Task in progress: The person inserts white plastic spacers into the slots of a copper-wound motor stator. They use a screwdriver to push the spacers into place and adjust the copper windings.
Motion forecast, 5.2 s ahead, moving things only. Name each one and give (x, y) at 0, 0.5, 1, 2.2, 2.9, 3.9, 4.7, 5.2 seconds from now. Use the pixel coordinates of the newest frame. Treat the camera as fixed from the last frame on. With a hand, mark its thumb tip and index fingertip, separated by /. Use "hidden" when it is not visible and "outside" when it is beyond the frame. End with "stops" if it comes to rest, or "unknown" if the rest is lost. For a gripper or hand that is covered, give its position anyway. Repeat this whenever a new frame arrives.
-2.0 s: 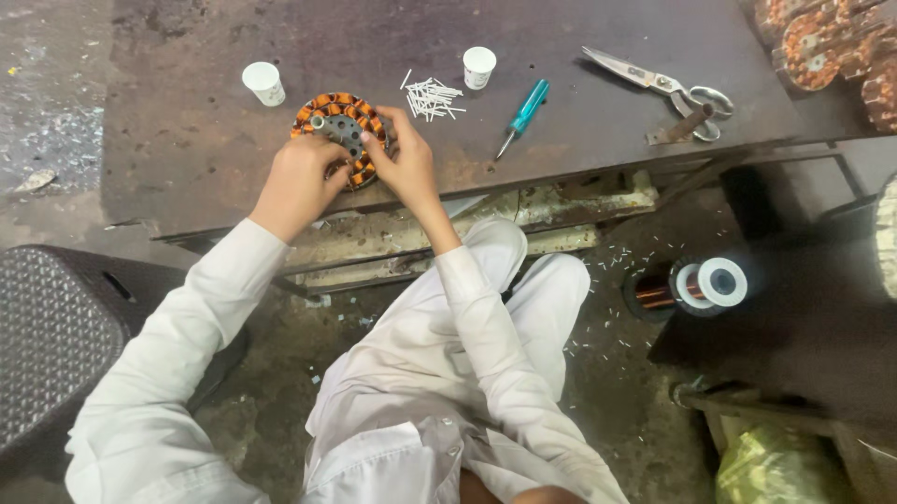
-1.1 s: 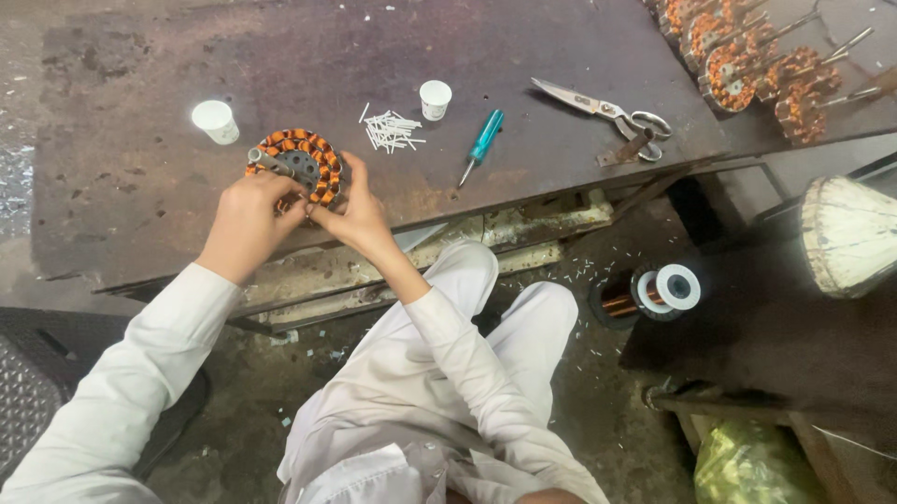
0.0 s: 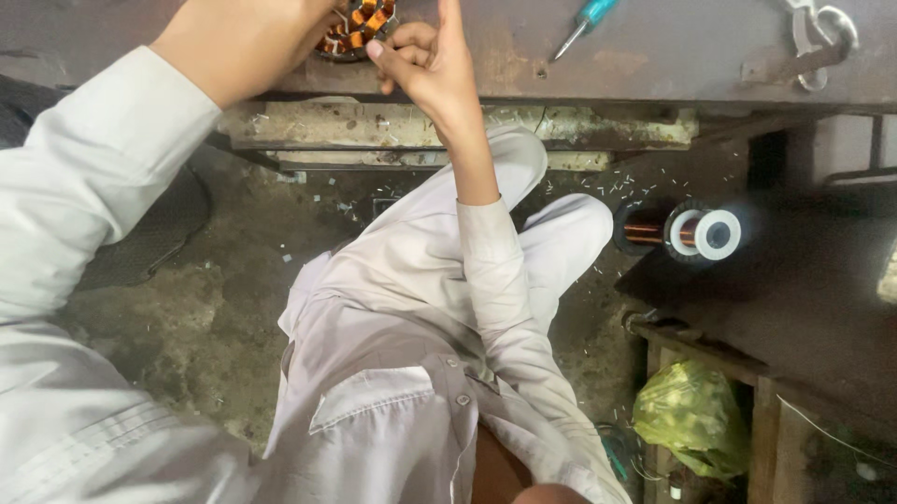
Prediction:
copper-wound stator with dark grey hub: (350, 17) (361, 5) (355, 2) outside outside stops
left hand: (331, 14)/(323, 6) (345, 38)/(334, 26) (337, 37)/(331, 23) (348, 31)/(344, 12) (356, 118)/(356, 112) (353, 93)/(371, 86) (341, 99)/(352, 93) (368, 107)/(363, 87)
right hand: (375, 48)/outside (378, 53)/outside (376, 48)/outside (371, 52)/outside (374, 45)/(382, 50) (372, 101)/(379, 93) (386, 89)/(395, 88) (367, 74)/(370, 68)

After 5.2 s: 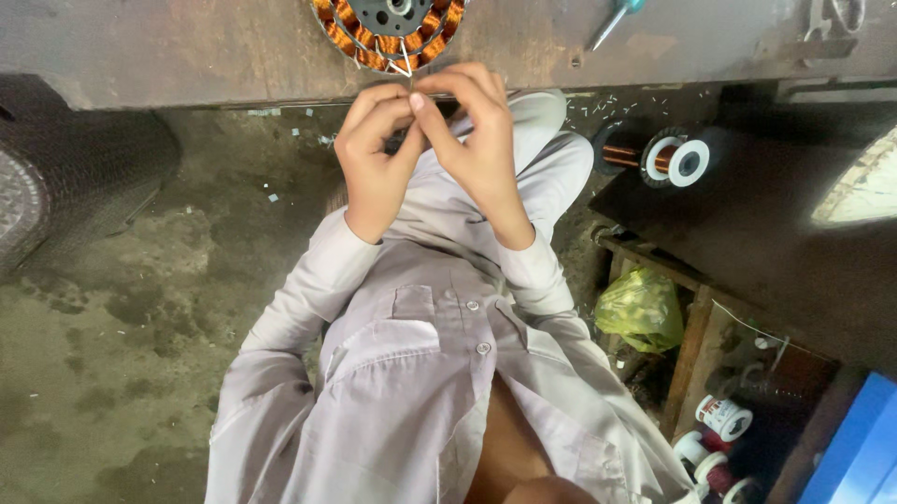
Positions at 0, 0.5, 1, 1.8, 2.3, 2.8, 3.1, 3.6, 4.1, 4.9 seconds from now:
left hand: (421, 118)/(417, 99) (391, 109)/(399, 96) (407, 121)/(403, 103) (396, 101)/(399, 92) (414, 118)/(409, 107) (389, 95)/(394, 82) (407, 117)/(406, 99) (396, 100)/(400, 89) (397, 107)/(381, 84) (384, 97)/(378, 84)
right hand: (428, 96)/(430, 89) (433, 98)/(435, 100) (405, 77)/(405, 79) (418, 84)/(420, 90) (429, 94)/(426, 97) (413, 97)/(413, 106) (433, 92)/(432, 87) (412, 96)/(410, 107) (420, 75)/(419, 83) (420, 74)/(416, 85)

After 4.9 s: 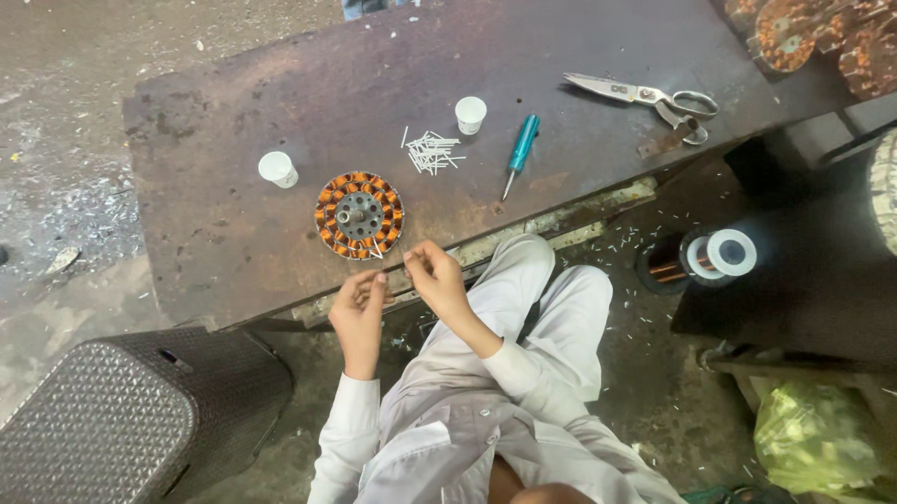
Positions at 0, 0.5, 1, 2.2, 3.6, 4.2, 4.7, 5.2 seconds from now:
left hand: (382, 279)/(380, 273) (409, 300)/(400, 287) (388, 258)/(387, 248) (383, 262)/(383, 247) (362, 279)/(349, 268) (382, 326)/(377, 316) (356, 281)/(359, 272) (353, 282)/(360, 274)
right hand: (406, 258)/(408, 266) (387, 265)/(387, 273) (409, 251)/(412, 251) (396, 256)/(397, 253) (382, 283)/(383, 280) (358, 287)/(360, 285) (375, 270)/(381, 266) (372, 277)/(373, 273)

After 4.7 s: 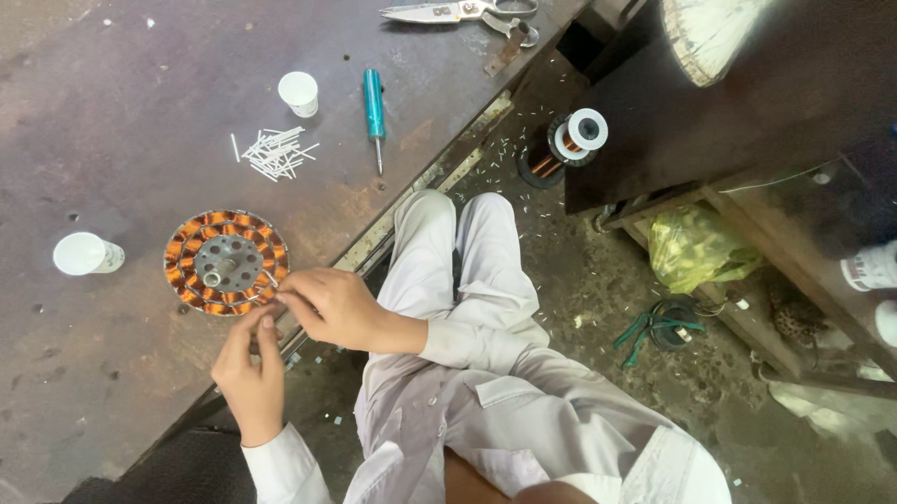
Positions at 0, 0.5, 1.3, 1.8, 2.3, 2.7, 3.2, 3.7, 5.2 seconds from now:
copper-wound stator with dark grey hub: (226, 262) (226, 262) (226, 262) (226, 262) (225, 267) (226, 261) (224, 259) (217, 266) (207, 269)
left hand: (268, 318)/(266, 307) (264, 319)/(267, 307) (267, 326)/(262, 313) (252, 327)/(245, 312) (250, 293)/(245, 278) (258, 295)/(254, 282) (264, 298)/(259, 285) (255, 297)/(254, 290) (237, 308)/(247, 301)
right hand: (284, 298)/(288, 291) (283, 306)/(282, 301) (271, 325)/(274, 316) (283, 321)/(281, 311) (283, 284)/(270, 270) (276, 286)/(266, 278) (279, 295)/(273, 283) (258, 292)/(237, 274) (248, 304)/(247, 290)

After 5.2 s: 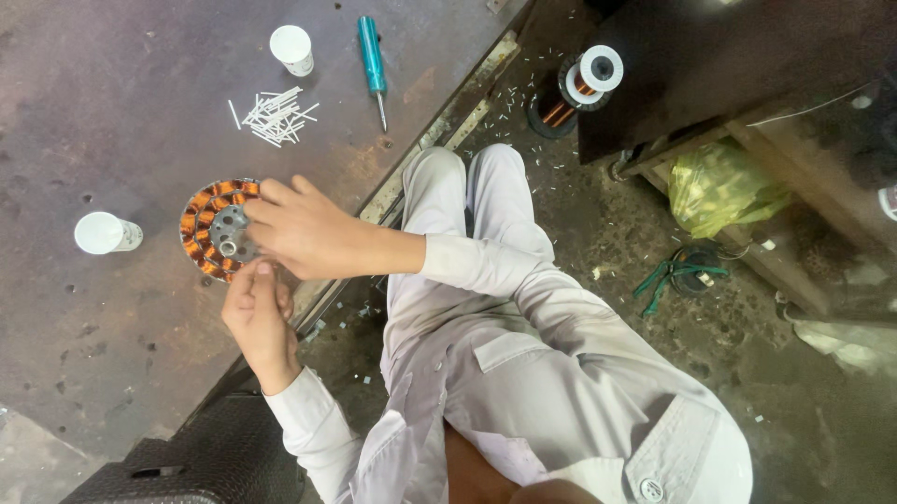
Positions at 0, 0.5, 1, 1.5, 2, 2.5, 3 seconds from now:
copper-wound stator with dark grey hub: (231, 231) (233, 228) (232, 228) (233, 228) (247, 217) stops
left hand: (265, 267)/(273, 261) (257, 268)/(263, 255) (275, 270)/(270, 259) (267, 264)/(262, 259) (287, 274)/(259, 270) (297, 257)/(281, 257) (283, 251)/(284, 249)
right hand: (275, 261)/(272, 247) (277, 269)/(276, 255) (276, 262)/(272, 250) (265, 258)/(269, 246) (299, 223)/(286, 215) (305, 232)/(302, 222) (302, 223)/(312, 231)

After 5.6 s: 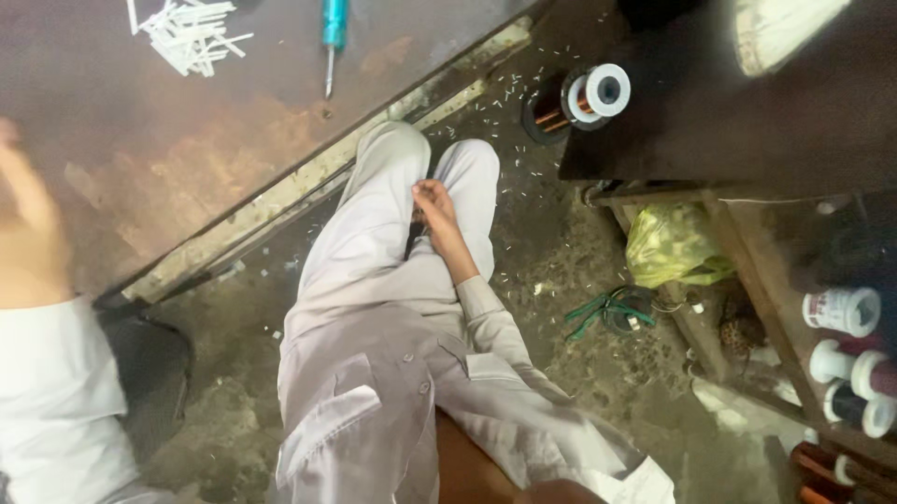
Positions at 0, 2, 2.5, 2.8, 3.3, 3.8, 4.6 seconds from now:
copper-wound stator with pale hub and white rim: hidden hidden outside (183, 139) (155, 160) (146, 164) (105, 156)
left hand: (53, 144)/(40, 126) (197, 107)/(185, 111) (178, 93)/(176, 95) (157, 179)/(124, 169) (203, 213)/(135, 183) (192, 186)/(163, 176) (51, 172)/(35, 164)

